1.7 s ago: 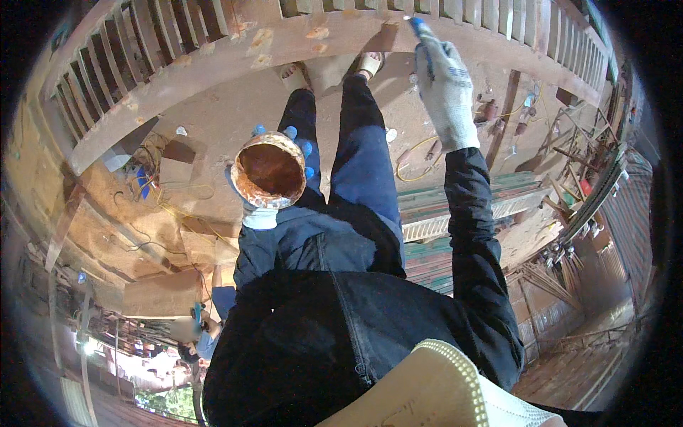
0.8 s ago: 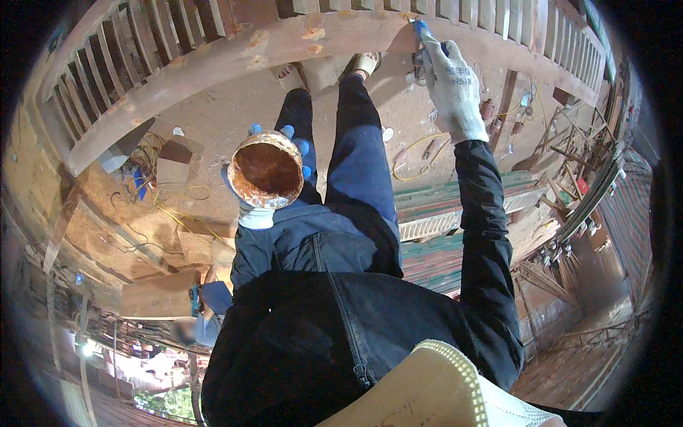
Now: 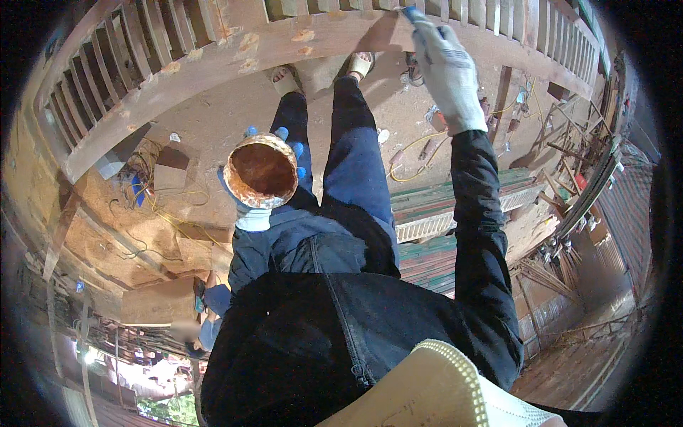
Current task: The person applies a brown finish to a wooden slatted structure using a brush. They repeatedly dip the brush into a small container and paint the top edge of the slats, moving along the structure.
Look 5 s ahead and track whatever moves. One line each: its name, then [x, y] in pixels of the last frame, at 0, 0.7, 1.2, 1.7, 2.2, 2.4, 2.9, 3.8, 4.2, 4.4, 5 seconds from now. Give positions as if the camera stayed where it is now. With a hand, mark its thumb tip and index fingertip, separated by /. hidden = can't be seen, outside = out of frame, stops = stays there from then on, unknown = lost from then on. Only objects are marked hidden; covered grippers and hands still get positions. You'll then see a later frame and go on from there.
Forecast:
small round container of brown paste: hidden [266, 173] [266, 170] [259, 173] [259, 172] [257, 168] [259, 168] [258, 152] [304, 107] [331, 88] [405, 129]
narrow metal putty knife: [407, 13] [421, 27] [429, 25] [436, 25] [423, 26] [427, 20] [420, 27] [436, 67] [502, 129] [492, 104] [505, 64]
right hand: [415, 42]/[410, 18] [429, 53]/[428, 33] [432, 57]/[432, 38] [438, 53]/[441, 28] [432, 52]/[431, 27] [435, 51]/[434, 30] [428, 56]/[426, 33] [437, 95]/[437, 68] [516, 155]/[487, 129] [506, 118]/[484, 107] [512, 75]/[509, 63]

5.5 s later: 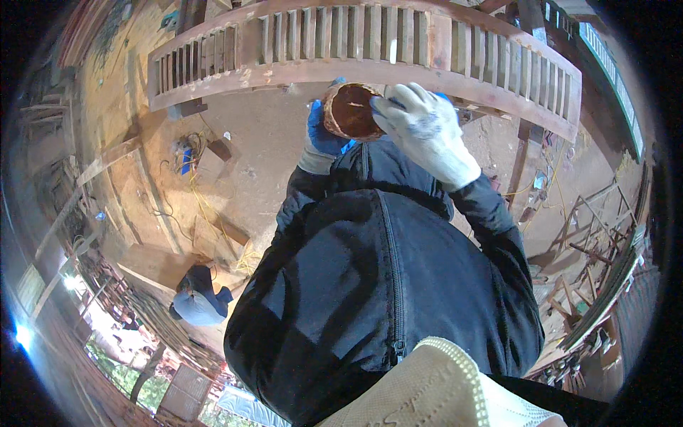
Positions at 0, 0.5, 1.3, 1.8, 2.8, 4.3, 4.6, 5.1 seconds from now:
small round container of brown paste: [352, 111] [361, 115] [365, 111] [352, 116] [336, 131] [341, 139] [340, 136] [339, 132]
narrow metal putty knife: [375, 97] [377, 101] [376, 116] [376, 81] [353, 68] [368, 74] [368, 67] [385, 73]
left hand: [309, 101]/[342, 81] [326, 104]/[355, 89] [332, 100]/[355, 89] [317, 114]/[333, 101] [294, 136]/[314, 115] [304, 133]/[326, 118] [305, 131]/[328, 118] [303, 126]/[328, 110]
right hand: [383, 119]/[382, 108] [384, 116]/[382, 106] [393, 117]/[386, 113] [380, 87]/[378, 86] [361, 84]/[354, 71] [374, 90]/[372, 78] [373, 83]/[369, 69] [388, 92]/[387, 84]

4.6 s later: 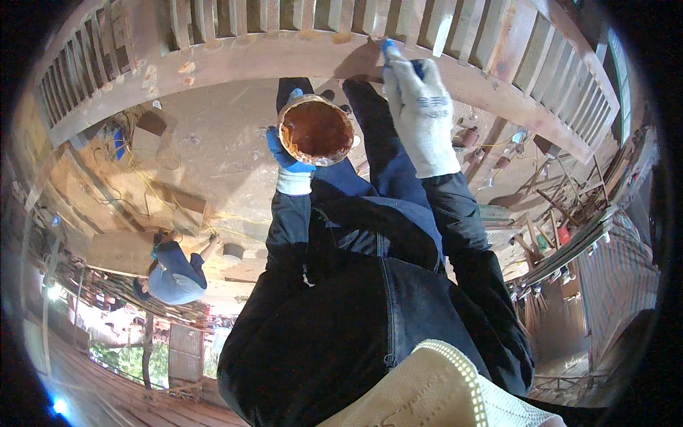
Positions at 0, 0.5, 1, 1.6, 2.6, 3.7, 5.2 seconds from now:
narrow metal putty knife: [383, 45] [408, 55] [411, 63] [436, 59] [439, 58] [455, 75] [467, 72]
left hand: [263, 130]/[295, 99] [259, 125]/[297, 96] [256, 128]/[292, 98] [257, 127]/[300, 94] [257, 123]/[300, 87] [265, 121]/[305, 90] [270, 118]/[303, 84]
right hand: [391, 76]/[387, 50] [409, 90]/[410, 76] [415, 92]/[416, 80] [433, 89]/[436, 74] [442, 92]/[446, 73] [454, 106]/[461, 85] [477, 91]/[470, 81]

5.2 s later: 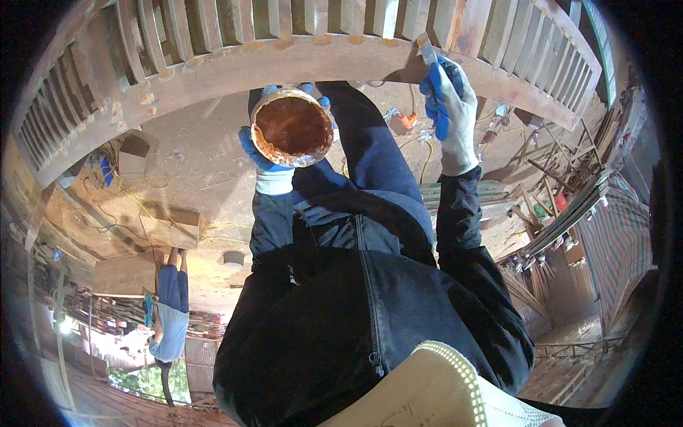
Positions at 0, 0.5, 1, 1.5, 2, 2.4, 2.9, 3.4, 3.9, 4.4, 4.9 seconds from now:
small round container of brown paste: [291, 128] [291, 132] [321, 130] [335, 121] [324, 114] [312, 119] [310, 119] [308, 121] [299, 127] stops
narrow metal putty knife: [428, 52] [417, 61] [367, 129] [378, 130] [428, 84] [426, 50] [416, 50] [420, 53] [413, 49] [432, 63] [444, 53]
left hand: [237, 131]/[267, 91] [237, 134]/[266, 94] [263, 134]/[295, 77] [270, 122]/[301, 70] [259, 119]/[285, 76] [243, 128]/[274, 84] [246, 127]/[273, 84] [237, 132]/[268, 90] [236, 130]/[271, 90] [234, 128]/[270, 87] [247, 135]/[274, 96]
right hand: [441, 71]/[433, 61] [428, 95]/[424, 71] [367, 154]/[356, 136] [410, 147]/[409, 123] [449, 102]/[436, 86] [444, 74]/[442, 54] [421, 85]/[422, 57] [428, 83]/[429, 61] [421, 85]/[422, 67] [436, 98]/[440, 70] [441, 91]/[447, 67]

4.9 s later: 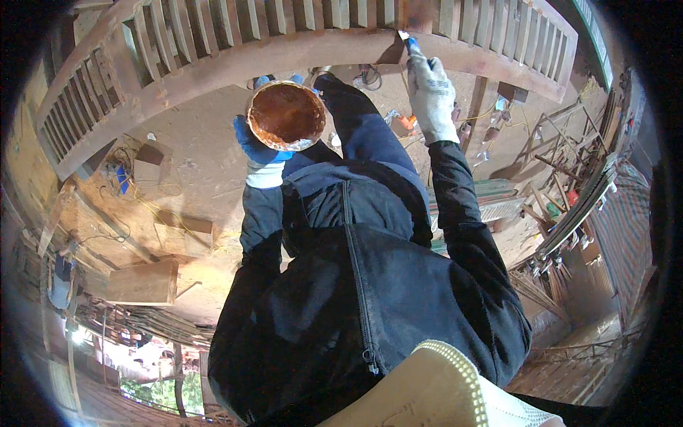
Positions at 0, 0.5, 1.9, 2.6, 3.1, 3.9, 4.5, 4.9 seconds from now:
small round container of brown paste: [285, 115] [283, 119] [279, 118] [269, 117] stops
narrow metal putty knife: [406, 37] [407, 41] [421, 36] [408, 39] [408, 28] [418, 22] [411, 32] [406, 29]
left hand: [240, 121]/[263, 90] [258, 124]/[270, 92] [224, 118]/[260, 85] [217, 119]/[255, 85] [217, 120]/[256, 86] [217, 127]/[249, 90] [219, 128]/[250, 92] [223, 125]/[252, 92]
right hand: [409, 71]/[409, 49] [418, 69]/[416, 46] [427, 70]/[426, 45] [421, 69]/[414, 44] [437, 60]/[418, 33] [448, 45]/[425, 25] [445, 43]/[421, 27] [438, 47]/[429, 32]

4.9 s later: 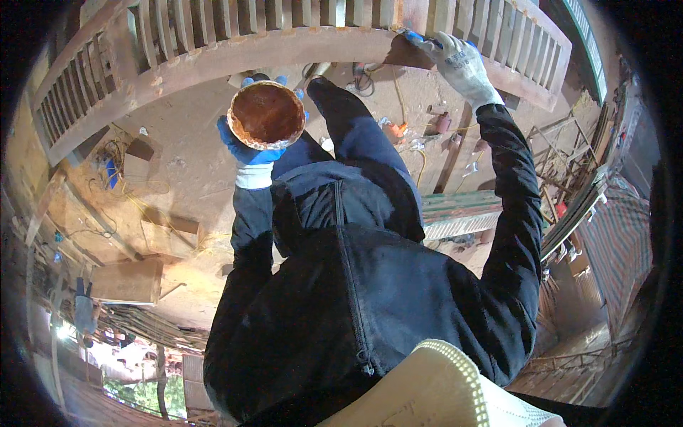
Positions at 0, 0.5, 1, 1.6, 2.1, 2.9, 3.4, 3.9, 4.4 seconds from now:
small round container of brown paste: [266, 114] [261, 117] [265, 118] [267, 116] [303, 103] [334, 93] [317, 97] [307, 99] [304, 101]
narrow metal putty knife: [404, 34] [415, 34] [418, 35] [433, 28] [336, 100] [354, 111] [421, 63] [407, 41] [402, 44]
left hand: [215, 116]/[247, 85] [208, 122]/[242, 86] [210, 121]/[247, 85] [214, 119]/[251, 84] [241, 103]/[281, 58] [286, 85]/[305, 56] [263, 90]/[292, 62] [254, 94]/[283, 67] [247, 97]/[282, 71]
right hand: [435, 52]/[426, 38] [433, 43]/[423, 36] [430, 43]/[427, 41] [446, 42]/[438, 37] [355, 125]/[340, 106] [383, 115]/[369, 109] [429, 77]/[424, 65] [416, 67]/[414, 49] [409, 77]/[408, 49]

